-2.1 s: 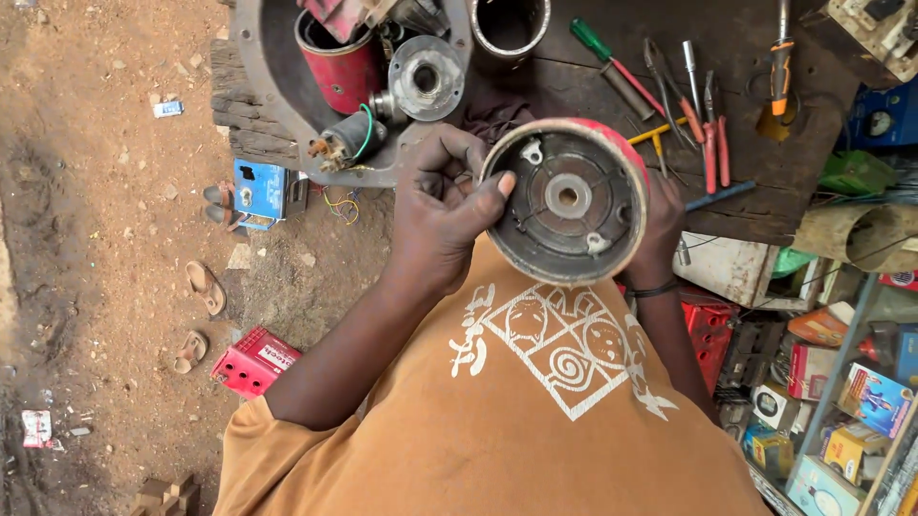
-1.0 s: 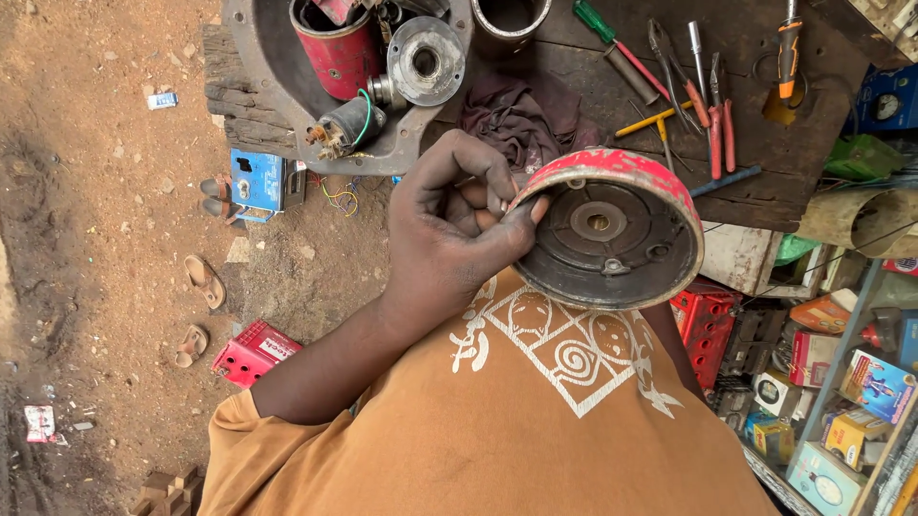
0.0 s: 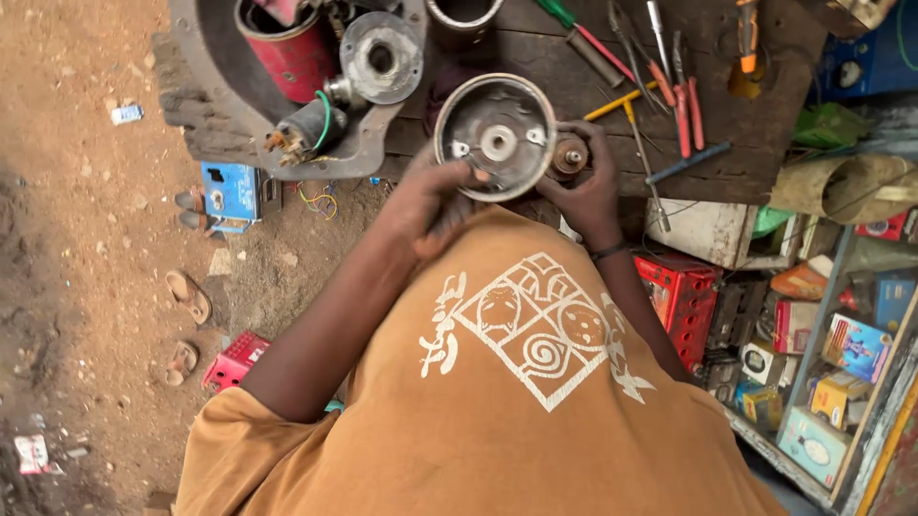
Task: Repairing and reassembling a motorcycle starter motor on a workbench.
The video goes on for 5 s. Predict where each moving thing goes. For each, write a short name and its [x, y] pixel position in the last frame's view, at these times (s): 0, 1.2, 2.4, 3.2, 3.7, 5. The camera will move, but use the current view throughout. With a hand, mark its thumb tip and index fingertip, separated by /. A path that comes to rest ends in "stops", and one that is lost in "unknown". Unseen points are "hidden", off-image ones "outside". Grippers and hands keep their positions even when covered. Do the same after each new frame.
red round motor end cap: [495, 136] [551, 127] [558, 129] [567, 138] [573, 140] [584, 141]
left hand: [476, 166]/[487, 124] [559, 153]/[547, 93] [568, 178]/[546, 90] [567, 189]/[555, 88] [575, 194]/[562, 89] [571, 198]/[583, 89]
right hand: [535, 173]/[564, 128] [521, 152]/[548, 111] [533, 152]/[554, 118] [538, 161]/[559, 124] [538, 165]/[558, 130] [540, 168]/[568, 127]

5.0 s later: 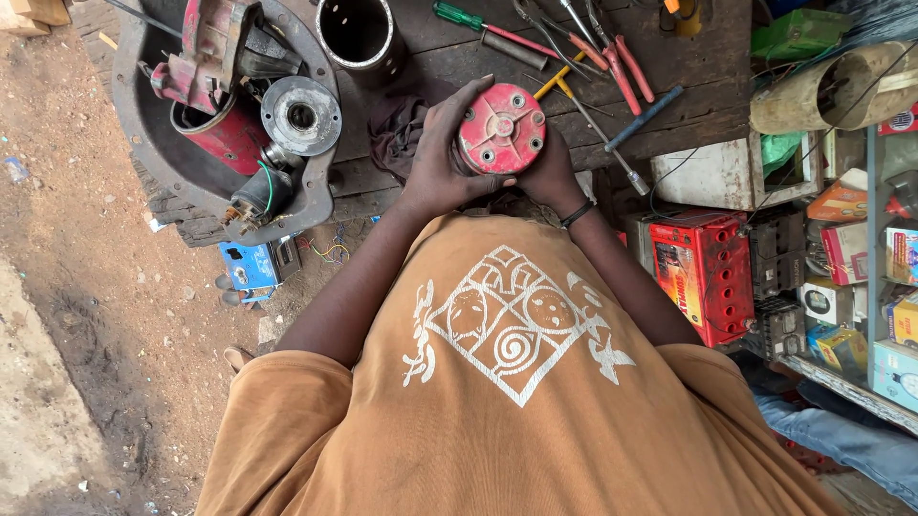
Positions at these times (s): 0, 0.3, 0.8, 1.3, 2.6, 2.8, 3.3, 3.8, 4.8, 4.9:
red round motor end cap: [502, 129] [505, 128] [507, 125] [509, 127] [505, 134] [509, 132] [514, 131] [530, 130] [519, 125] [515, 130]
left hand: [510, 186]/[483, 82] [516, 188]/[486, 81] [523, 185]/[489, 80] [519, 179]/[487, 79] [513, 190]/[499, 79] [512, 187]/[504, 77] [509, 186]/[512, 76] [515, 183]/[531, 76] [522, 175]/[541, 74] [516, 183]/[525, 80]
right hand: [489, 164]/[506, 117] [493, 160]/[508, 118] [494, 160]/[511, 117] [499, 155]/[512, 116] [495, 165]/[506, 124] [496, 164]/[507, 121] [496, 163]/[510, 117] [504, 159]/[517, 117] [527, 112]/[531, 68] [528, 111]/[530, 71]

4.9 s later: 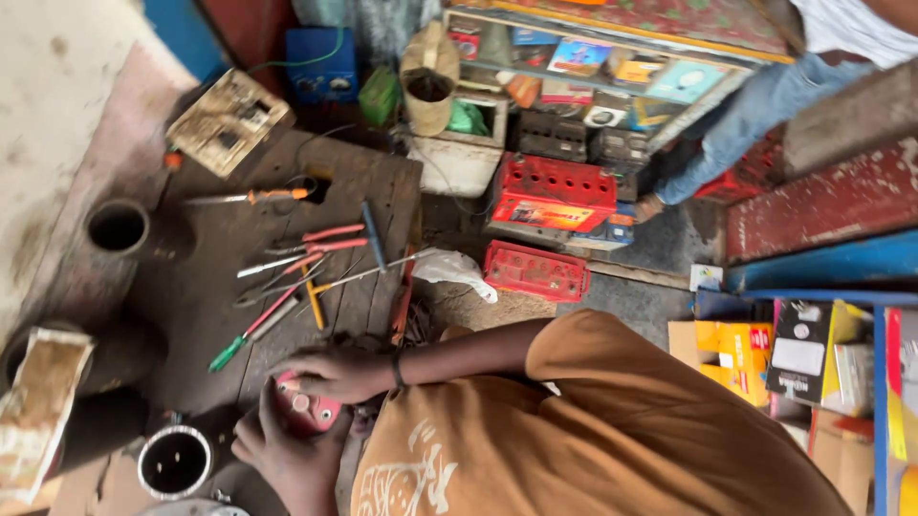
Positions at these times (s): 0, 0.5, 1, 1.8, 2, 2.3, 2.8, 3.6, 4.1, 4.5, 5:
red round motor end cap: [306, 401] [307, 409] [300, 404] [326, 382] [318, 387] [312, 394] [322, 386] [302, 395] [304, 402] stops
left hand: [351, 410]/[270, 384] [355, 396]/[272, 389] [345, 399]/[262, 392] [358, 408]/[269, 399] [355, 413]/[264, 402] [346, 415]/[254, 413] [350, 426]/[261, 412] [357, 383]/[301, 378] [359, 385]/[312, 377] stops
right hand: [296, 386]/[271, 372] [291, 396]/[276, 385] [283, 386]/[276, 380] [312, 348]/[309, 350] [301, 355]/[298, 356] [296, 359]/[294, 360] [313, 344]/[307, 344] [326, 418]/[272, 380] [330, 432]/[274, 393] [328, 438]/[273, 398] [331, 440]/[280, 402]

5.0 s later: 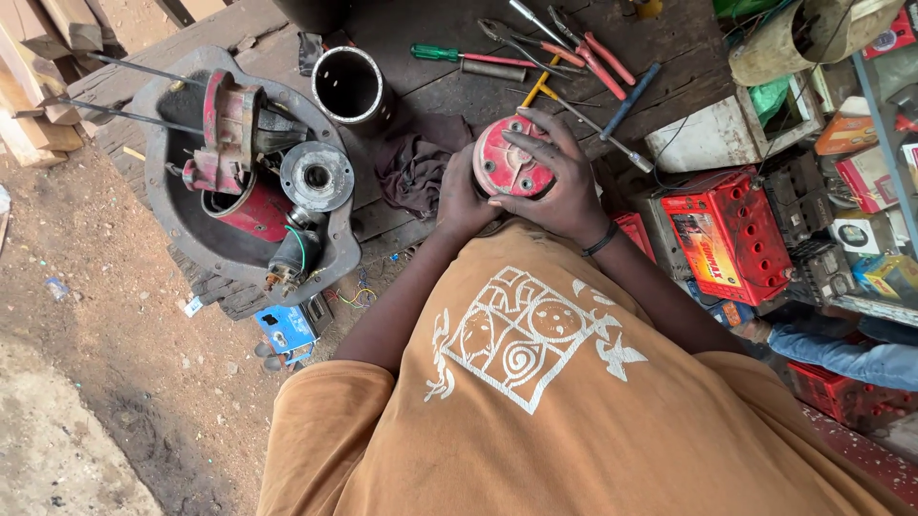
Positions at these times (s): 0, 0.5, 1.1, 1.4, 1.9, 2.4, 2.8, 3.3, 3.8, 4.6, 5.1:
red round motor end cap: [515, 159] [514, 159] [506, 161] [504, 164] [498, 172] [498, 167] [500, 167] [536, 139] [534, 144] [509, 193] [491, 184]
starter motor armature: hidden hidden hidden hidden hidden hidden hidden [490, 169] [393, 190] [191, 234] [201, 223]
left hand: [513, 191]/[488, 141] [515, 192]/[489, 143] [508, 190]/[484, 141] [506, 196]/[483, 141] [505, 199]/[479, 143] [507, 192]/[482, 145] [509, 194]/[484, 146] [510, 200]/[478, 145] [438, 194]/[379, 167] [199, 213]/[185, 257] [217, 219]/[185, 250]
right hand: [493, 206]/[505, 134] [493, 204]/[505, 137] [489, 203]/[500, 146] [488, 206]/[498, 154] [488, 211]/[492, 165] [486, 205]/[493, 157] [490, 204]/[488, 162] [551, 152]/[557, 110] [547, 140]/[546, 113] [515, 188]/[517, 166] [496, 178]/[499, 158]

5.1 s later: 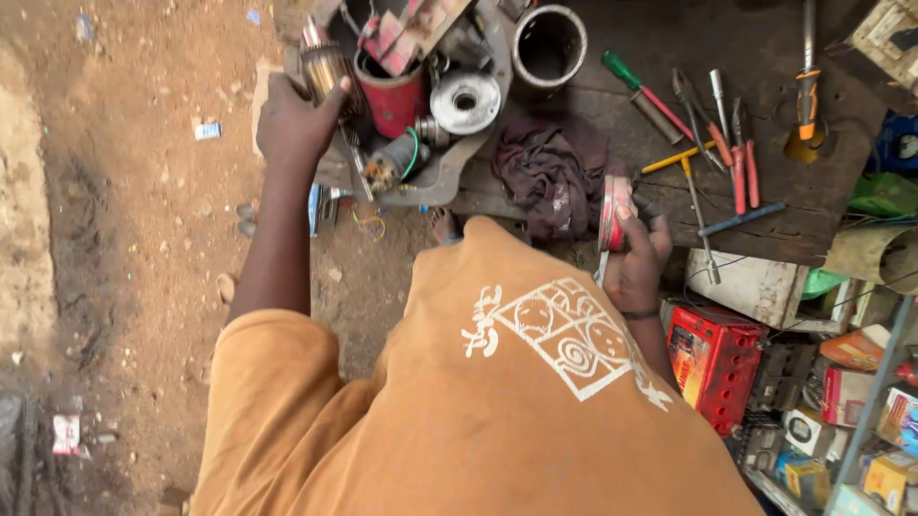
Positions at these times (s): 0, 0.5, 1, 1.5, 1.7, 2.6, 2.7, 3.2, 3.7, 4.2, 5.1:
red round motor end cap: [614, 214] [613, 204] [495, 162] [444, 205] [451, 211] [467, 210] [481, 200] [573, 174] [604, 177] [610, 171] [639, 189]
starter motor armature: [330, 83] [345, 69] stops
dark maroon rag: [552, 173] [552, 173] [552, 173] [528, 170] [533, 170] [583, 156] [593, 163] [713, 178] [655, 182] [670, 170] [709, 190]
left hand: [350, 90]/[296, 99] [376, 119]/[338, 102] [434, 131]/[500, 122] [400, 191]/[440, 176] [408, 196]/[441, 184] [426, 189]/[457, 182] [442, 176]/[476, 173] [538, 131]/[582, 137] [572, 135]/[628, 132] [572, 132]/[626, 118] [599, 141]/[670, 133]
right hand: [624, 212]/[636, 196] [675, 190]/[611, 178] [631, 102]/[576, 127] [542, 127]/[544, 119] [494, 123]/[503, 132] [626, 144]/[600, 140] [619, 161]/[606, 156] [720, 199]/[684, 169] [583, 216]/[585, 198] [593, 199]/[597, 177] [621, 228]/[612, 200]

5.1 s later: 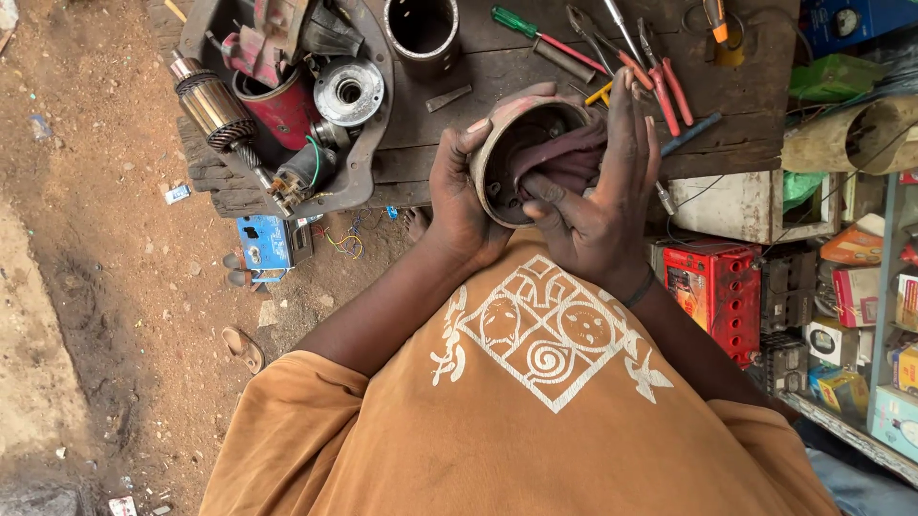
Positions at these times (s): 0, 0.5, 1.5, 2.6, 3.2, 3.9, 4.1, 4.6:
red round motor end cap: [534, 161] [532, 171] [532, 167] [617, 182] [615, 180] [517, 146] [530, 159] [545, 167]
dark maroon rag: [564, 155] [561, 159] hidden [571, 173] [564, 187] [615, 140] [559, 162] [560, 172]
left hand: [473, 122]/[551, 91] [472, 140]/[531, 108] [500, 140]/[539, 103] [625, 209]/[609, 111] [636, 207]/[599, 127] [452, 75]/[526, 71] [470, 93]/[533, 91] [495, 117]/[547, 104]
right hand: [525, 206]/[517, 177] [520, 195]/[531, 179] [529, 209]/[527, 187] [502, 145]/[487, 133] [494, 162]/[474, 143] [602, 179]/[614, 171] [548, 171]/[540, 154] [546, 184]/[539, 165]

